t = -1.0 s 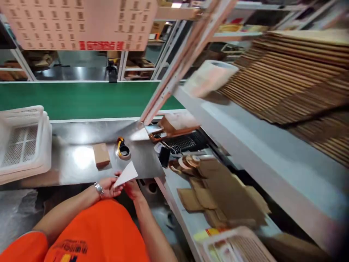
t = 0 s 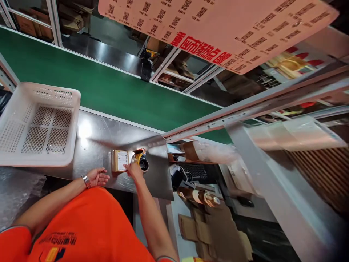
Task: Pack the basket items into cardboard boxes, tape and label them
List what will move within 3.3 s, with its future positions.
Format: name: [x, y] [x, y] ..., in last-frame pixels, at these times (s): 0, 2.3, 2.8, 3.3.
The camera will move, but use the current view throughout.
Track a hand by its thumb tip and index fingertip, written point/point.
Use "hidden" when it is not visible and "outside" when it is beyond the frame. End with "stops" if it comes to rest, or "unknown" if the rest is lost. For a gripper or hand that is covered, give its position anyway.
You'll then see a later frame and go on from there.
white perforated plastic basket: [44, 125] hidden [54, 121] [145, 174]

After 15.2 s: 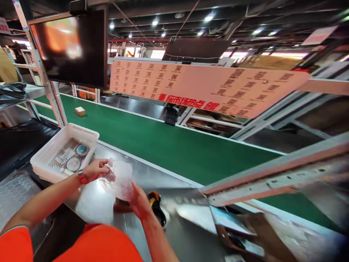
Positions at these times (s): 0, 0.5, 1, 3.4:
clear bubble wrap piece: [120, 179] [125, 197] [108, 189] [144, 207]
round white container: [74, 164] [74, 164] [74, 164] [148, 213]
left hand: [114, 172]/[110, 169] [121, 184]/[119, 180] [100, 192]/[100, 196] [138, 192]/[137, 195]

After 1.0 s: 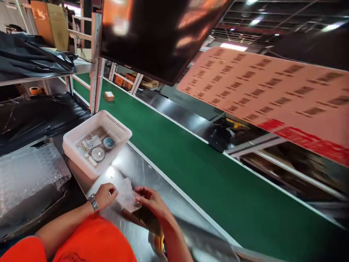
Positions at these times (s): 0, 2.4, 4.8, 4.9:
clear bubble wrap piece: [127, 194] [167, 238] hidden [168, 236]
round white container: [98, 154] [176, 254] hidden hidden
left hand: [117, 192]/[116, 196] [170, 223]/[160, 219] unknown

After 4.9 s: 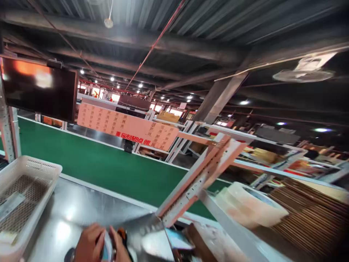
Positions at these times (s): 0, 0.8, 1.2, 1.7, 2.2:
clear bubble wrap piece: [107, 247] [106, 247] [93, 248] [81, 252] [84, 249]
small open cardboard box: hidden hidden [85, 261] [85, 249] [87, 251]
small white rectangular product: [7, 237] [7, 237] [7, 237] [7, 237] [23, 207]
left hand: [104, 231]/[108, 240] [105, 227]/[109, 233] [89, 235]/[92, 231] [7, 215]/[6, 214] [14, 211]/[10, 212]
right hand: outside/[101, 229] [99, 252]/[105, 228] [101, 250]/[92, 243] [78, 258]/outside [103, 241]/[102, 241]

